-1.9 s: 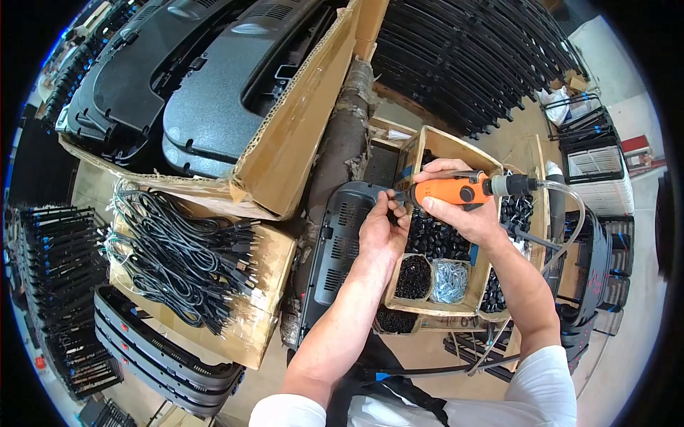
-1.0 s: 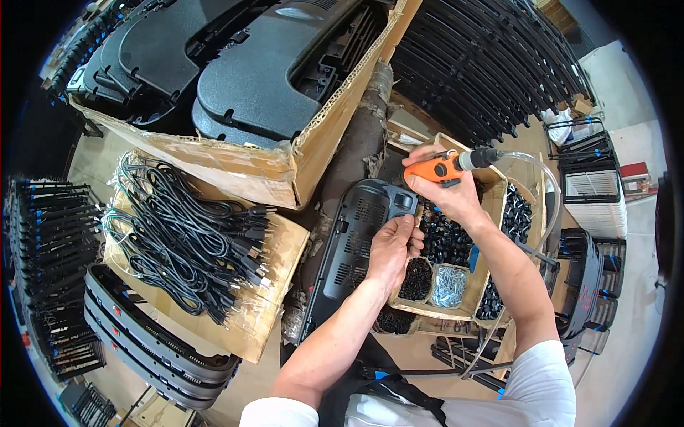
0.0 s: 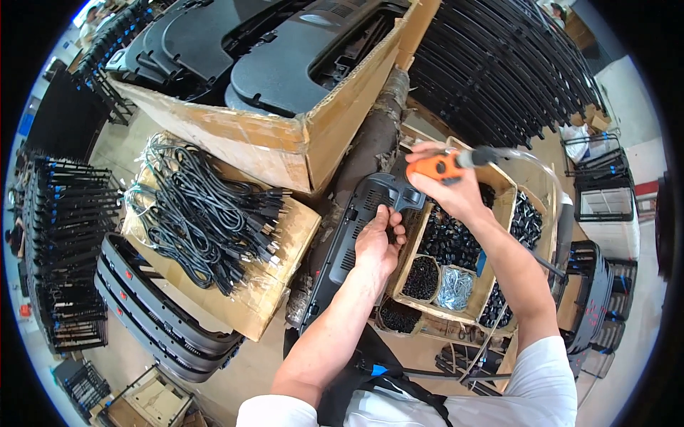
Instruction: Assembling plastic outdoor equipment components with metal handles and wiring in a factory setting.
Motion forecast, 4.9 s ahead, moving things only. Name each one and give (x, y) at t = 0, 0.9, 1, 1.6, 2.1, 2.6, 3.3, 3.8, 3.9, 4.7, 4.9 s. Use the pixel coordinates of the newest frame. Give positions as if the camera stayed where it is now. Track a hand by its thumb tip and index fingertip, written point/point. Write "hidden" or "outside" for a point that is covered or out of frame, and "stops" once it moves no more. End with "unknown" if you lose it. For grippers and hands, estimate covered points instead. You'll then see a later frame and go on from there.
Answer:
orange pneumatic screwdriver: (440, 165) (421, 190) (418, 189) (382, 177) (381, 170) (516, 417) (447, 331) stops
black metal frame with vented plastic cover: (351, 237) (351, 237) (351, 237) (351, 237) (351, 237) (351, 237) (345, 265) (342, 268) (335, 253) (117, 265) (72, 337)
left hand: (382, 207)/(392, 210) (369, 197)/(378, 195) (369, 196)/(379, 195) (392, 264)/(403, 263) (379, 295)/(389, 296) (412, 311)/(410, 312) (405, 360)/(383, 360) (392, 371)/(379, 374) (386, 362)/(382, 365) (202, 414)/(206, 401) (137, 411)/(136, 390)
right hand: (413, 179)/(416, 153) (398, 201)/(401, 169) (396, 200)/(400, 168) (368, 191)/(374, 172) (362, 182)/(371, 159) (501, 407)/(520, 384) (435, 331)/(429, 329) (505, 235)/(513, 220) (494, 216)/(499, 209) unknown

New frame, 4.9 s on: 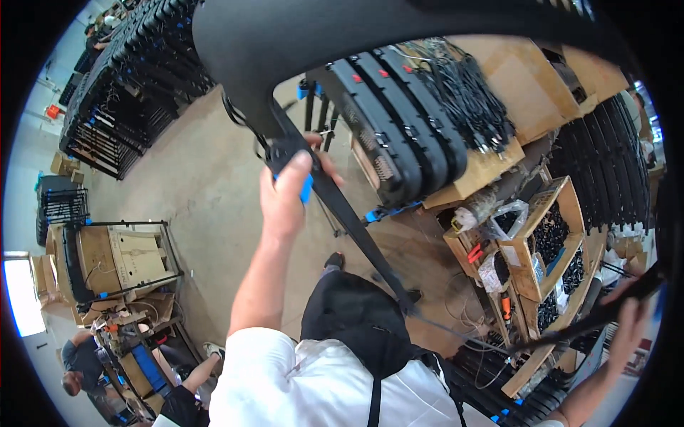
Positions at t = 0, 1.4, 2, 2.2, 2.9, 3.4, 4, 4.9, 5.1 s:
black metal frame with vented plastic cover: (353, 27) (376, 177) (376, 177) (376, 177) (376, 177) (376, 177) (376, 177) hidden hidden
black metal frame with blue clips: hidden outside outside outside outside (553, 352) (551, 271) (541, 301) (541, 301)
black pneumatic drill: hidden hidden hidden hidden hidden hidden hidden (513, 351) (509, 377)
left hand: (300, 160)/(312, 146) (308, 264)/(311, 261) (465, 309)/(462, 303) (497, 371)/(496, 366) outside (538, 311)/(532, 308) (478, 191)/(469, 188) (556, 247)/(553, 240) (565, 330)/(563, 328)
right hand: (616, 297)/(611, 290) (433, 367)/(428, 369) outside outside (408, 417)/(408, 410) outside (545, 378)/(542, 376) (506, 355)/(507, 355) (504, 384)/(505, 384)

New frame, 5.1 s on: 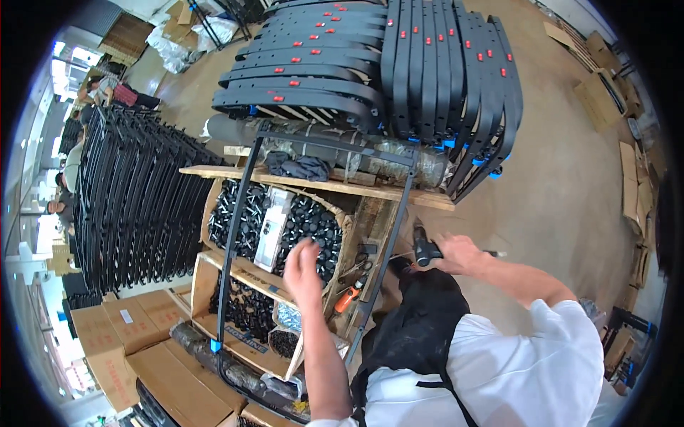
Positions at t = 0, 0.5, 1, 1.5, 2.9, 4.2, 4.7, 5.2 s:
black pneumatic drill: (424, 246) (433, 149) (431, 150) (429, 146) (230, 116) (190, 263) (194, 261) (195, 262)
left hand: (306, 252)/(307, 243) (438, 125)/(442, 128) (431, 131)/(436, 130) (432, 125)/(435, 126) (219, 104)/(227, 103) (176, 254)/(181, 251) (181, 257)/(186, 252) (182, 257)/(189, 252)
right hand: (438, 255)/(438, 238) (444, 168)/(456, 166) (437, 170)/(447, 161) (435, 173)/(444, 175) (239, 125)/(255, 120) (202, 269)/(212, 262) (208, 268)/(220, 258) (211, 269)/(218, 263)

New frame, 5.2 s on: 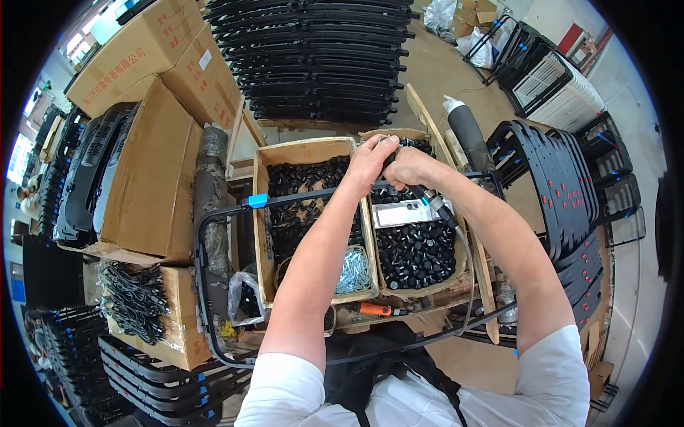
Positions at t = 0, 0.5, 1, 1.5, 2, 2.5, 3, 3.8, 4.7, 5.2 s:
black pneumatic drill: (389, 156) (405, 155) (435, 362) (427, 365) (425, 362) (422, 380) (268, 267) (266, 252) (266, 255) (275, 259)
left hand: (393, 139)/(398, 146) (414, 142)/(416, 148) (444, 356)/(448, 353) (433, 361)/(437, 355) (432, 358)/(437, 355) (418, 377)/(419, 370) (268, 253)/(267, 262) (265, 241)/(258, 246) (270, 243)/(256, 249) (279, 250)/(266, 256)
right hand: (389, 178)/(396, 183) (407, 185)/(416, 185) (427, 376)/(442, 380) (424, 377)/(438, 376) (422, 378)/(427, 372) (412, 392)/(421, 360) (288, 292)/(280, 263) (281, 278)/(278, 249) (279, 278)/(275, 260) (291, 284)/(287, 261)

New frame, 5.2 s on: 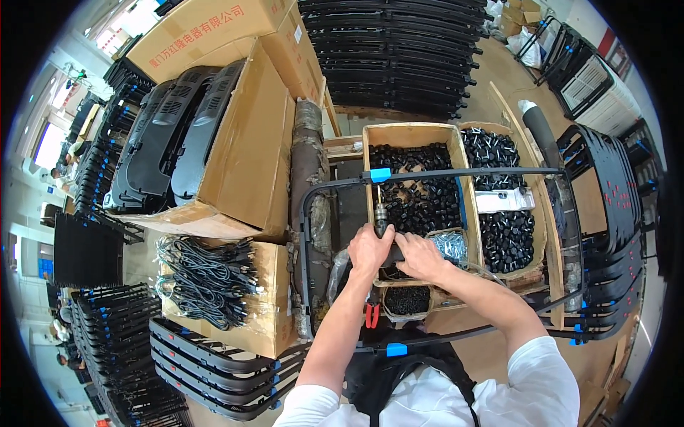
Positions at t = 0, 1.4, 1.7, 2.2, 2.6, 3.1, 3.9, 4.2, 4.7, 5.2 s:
black pneumatic drill: (385, 237) (387, 225) (387, 227) (391, 255) (383, 384) (383, 373) (383, 365) (382, 362) (382, 368) (395, 370)
left hand: (390, 228)/(372, 235) (393, 217)/(374, 221) (393, 217)/(373, 221) (400, 250)/(379, 253) (392, 386)/(383, 383) (386, 368)/(382, 370) (387, 359)/(381, 360) (386, 357)/(381, 357) (387, 364)/(381, 361) (399, 364)/(396, 365)
right hand: (399, 263)/(399, 239) (401, 251)/(399, 230) (400, 252)/(399, 232) (410, 288)/(407, 264) (403, 404)/(397, 385) (393, 396)/(396, 374) (396, 387)/(399, 364) (396, 386)/(393, 369) (395, 391)/(394, 379) (409, 392)/(409, 375)

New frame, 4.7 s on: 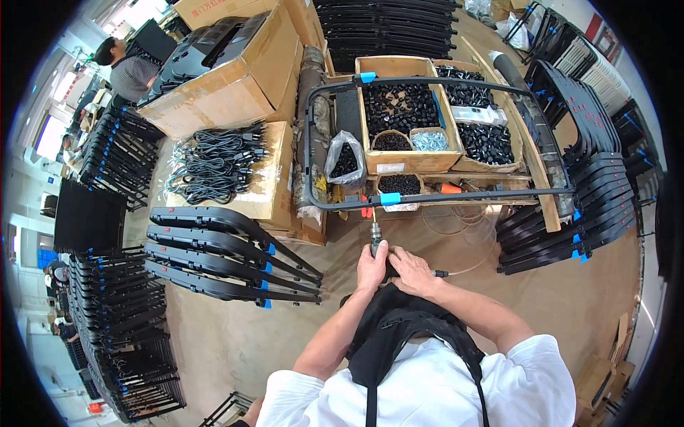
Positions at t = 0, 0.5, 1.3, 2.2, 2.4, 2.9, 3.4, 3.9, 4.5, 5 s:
black pneumatic drill: (379, 250) (393, 252) (392, 249) (394, 242) (394, 243) (392, 253) (495, 229) (501, 199) hidden hidden
left hand: (384, 243)/(378, 249) (397, 244)/(394, 253) (397, 241)/(391, 249) (401, 234)/(389, 242) (401, 236)/(389, 244) (399, 251)/(392, 258) (477, 183)/(474, 184) (476, 165)/(478, 159) (508, 111)/(508, 117) (524, 90)/(520, 88)
right hand: (395, 279)/(393, 260) (410, 280)/(409, 256) (409, 279)/(410, 250) (410, 270)/(404, 247) (412, 273)/(406, 250) (411, 283)/(409, 268) (493, 248)/(500, 230) (507, 214)/(509, 200) (492, 169)/(493, 168) (539, 159)/(535, 165)

